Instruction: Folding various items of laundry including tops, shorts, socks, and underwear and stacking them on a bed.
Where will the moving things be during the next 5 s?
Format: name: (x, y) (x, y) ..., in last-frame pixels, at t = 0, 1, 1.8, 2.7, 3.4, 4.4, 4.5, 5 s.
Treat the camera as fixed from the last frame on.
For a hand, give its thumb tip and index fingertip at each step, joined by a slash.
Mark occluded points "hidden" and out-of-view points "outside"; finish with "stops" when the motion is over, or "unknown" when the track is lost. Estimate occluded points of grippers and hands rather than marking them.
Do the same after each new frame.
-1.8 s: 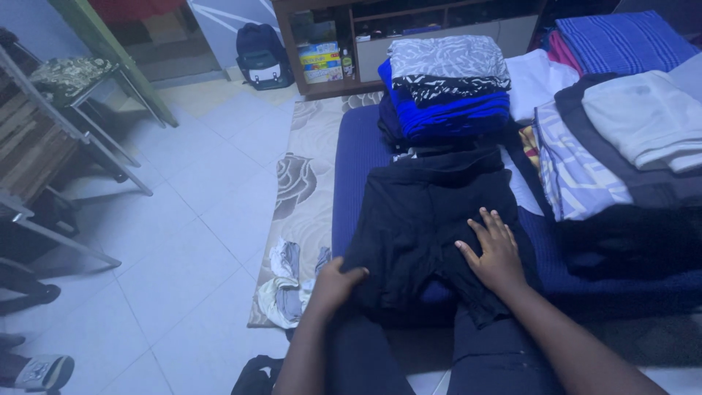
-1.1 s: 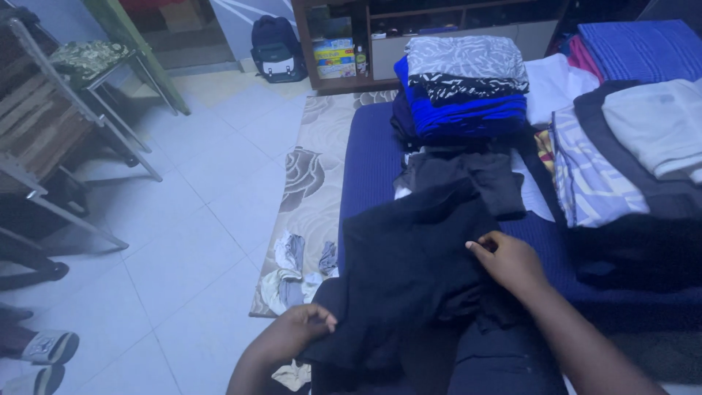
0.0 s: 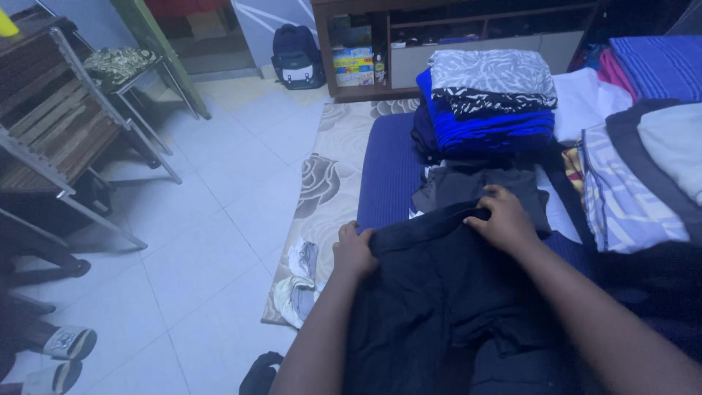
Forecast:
black shorts with pink tag: (441, 294) (446, 272) (399, 281) (392, 278) (427, 313) (468, 286) (474, 240) (457, 228)
left hand: (371, 255)/(371, 226) (387, 246)/(354, 236) (361, 250)/(365, 250) (373, 254)/(372, 245) (422, 311)/(421, 290) (439, 239)/(434, 245) (443, 193)/(437, 202) (429, 227)/(415, 223)
right hand: (469, 221)/(481, 205) (496, 213)/(511, 200) (393, 231)/(408, 201) (412, 260)/(425, 260) (450, 292)/(450, 298) (511, 246)/(516, 212) (522, 193)/(518, 167) (482, 228)/(481, 208)

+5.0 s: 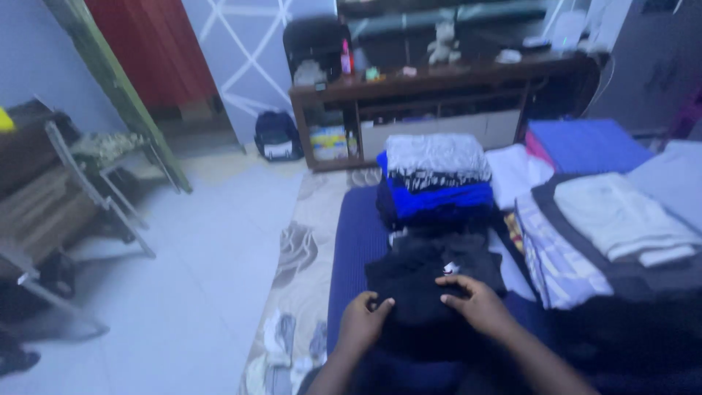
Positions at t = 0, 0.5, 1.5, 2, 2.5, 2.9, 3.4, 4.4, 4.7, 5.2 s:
black shorts with pink tag: (419, 298) (419, 324) (418, 328) (409, 328) (417, 325) (420, 321) (418, 320) (422, 323) (422, 324) (418, 317)
left hand: (393, 300)/(380, 297) (396, 368)/(381, 348) (402, 366)/(391, 340) (399, 362)/(394, 356) (394, 357)/(383, 353) (393, 355)/(379, 344) (399, 350)/(382, 337) (414, 355)/(392, 337) (417, 358)/(398, 338) (415, 353)/(391, 337)
right hand: (441, 297)/(438, 278) (447, 356)/(462, 347) (453, 347)/(463, 336) (451, 344)/(444, 335) (457, 339)/(461, 333) (456, 339)/(467, 342) (457, 336)/(466, 340) (461, 337)/(469, 339) (462, 337)/(470, 341) (460, 331)/(468, 335)

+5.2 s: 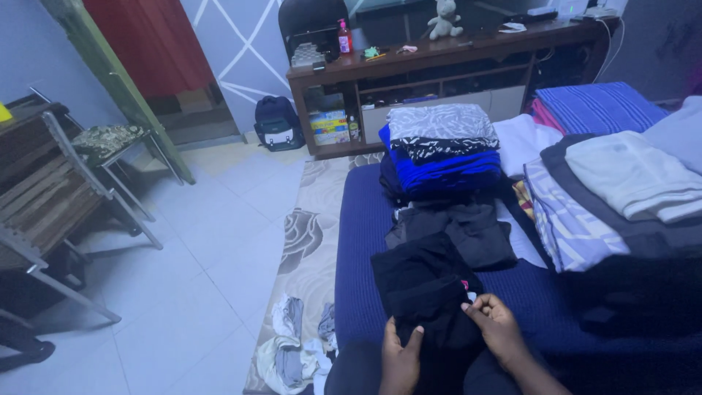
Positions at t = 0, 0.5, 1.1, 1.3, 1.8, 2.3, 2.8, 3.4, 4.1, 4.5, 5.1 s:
black shorts with pink tag: (423, 292) (420, 286) (419, 289) (415, 286) (417, 291) (421, 291) (418, 290) (417, 311) (418, 296) (405, 301) (419, 304)
left hand: (420, 325)/(396, 312) (406, 320)/(391, 310) (397, 318)/(394, 308) (392, 316)/(381, 304) (389, 317)/(377, 304) (415, 351)/(410, 309) (393, 340)/(393, 328) (369, 310)/(373, 305) (408, 313)/(407, 288) (411, 317)/(382, 284) (410, 319)/(406, 288)
right hand: (465, 304)/(473, 308) (459, 301)/(466, 303) (458, 304)/(465, 306) (456, 304)/(463, 303) (456, 345)/(450, 306) (468, 330)/(461, 307) (475, 329)/(468, 311) (459, 308)/(464, 293) (429, 274)/(437, 249) (404, 303)/(399, 278) (428, 294)/(427, 276)

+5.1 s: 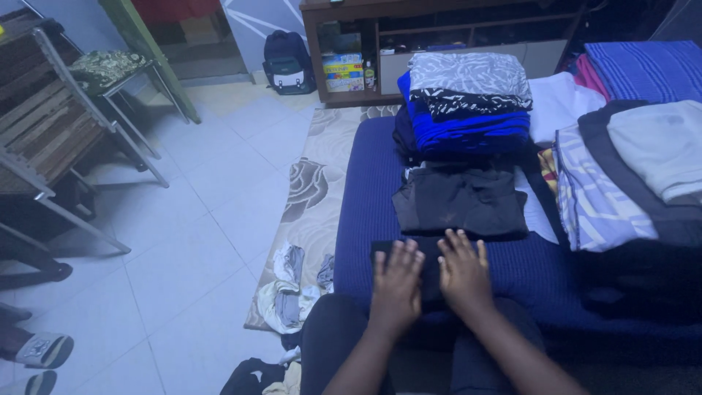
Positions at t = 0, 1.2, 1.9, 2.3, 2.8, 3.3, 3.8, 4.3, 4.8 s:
black shorts with pink tag: (429, 269) (421, 260) (425, 291) (454, 298) (552, 177) (583, 48) (568, 97) stops
left hand: (417, 284)/(418, 252) (377, 270)/(376, 266) (387, 298)/(392, 279) (385, 256)/(375, 245) (460, 243)/(427, 208) (445, 239)/(427, 208) (445, 239)/(427, 206) (446, 235)/(428, 202) (412, 271)/(395, 229)
right hand: (441, 260)/(441, 240) (477, 301)/(453, 260) (457, 291)/(453, 291) (495, 306)/(478, 299) (603, 164)/(576, 149) (618, 33)/(607, 21) (574, 81)/(622, 58) (447, 209)/(460, 193) (424, 259)/(418, 224)

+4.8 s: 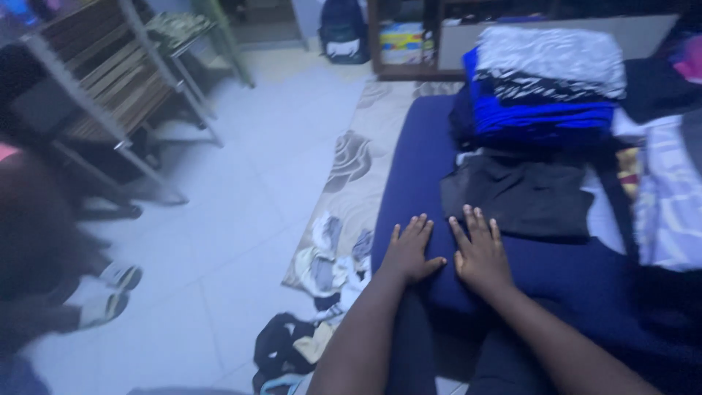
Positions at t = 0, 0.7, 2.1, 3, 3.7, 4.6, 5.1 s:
small black undergarment: hidden hidden (356, 376) (329, 275) (401, 260) (418, 255) (437, 263)
left hand: (443, 262)/(429, 219) (343, 341)/(328, 329) (337, 374)/(334, 379) (330, 257)/(337, 259) (387, 284)/(395, 280) (389, 224)/(408, 227) (437, 253)/(440, 238)
right hand: (457, 252)/(453, 216) (360, 276)/(362, 246) (336, 241)/(353, 238) (349, 252)/(345, 234) (440, 215)/(431, 206) (458, 217)/(459, 215) (459, 234)/(452, 228)

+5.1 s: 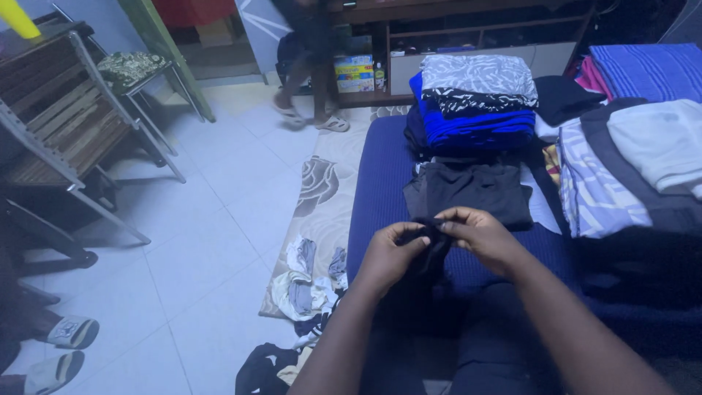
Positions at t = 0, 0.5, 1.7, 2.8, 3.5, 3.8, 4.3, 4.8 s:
small black undergarment: (426, 255) (461, 280) (469, 230) (456, 269) (448, 272) (464, 280) (455, 268) (471, 273)
left hand: (427, 243)/(427, 230) (393, 237)/(389, 234) (450, 253)/(441, 236) (425, 226)/(430, 239) (420, 240)/(430, 244) (465, 293)/(467, 273) (448, 248)/(445, 237) (450, 237)/(449, 257)
right hand: (443, 226)/(435, 222) (437, 247)/(439, 251) (492, 202)/(477, 196) (467, 232)/(454, 237) (462, 269)/(459, 262) (489, 248)/(475, 245) (489, 236)/(483, 232) (506, 235)/(500, 240)

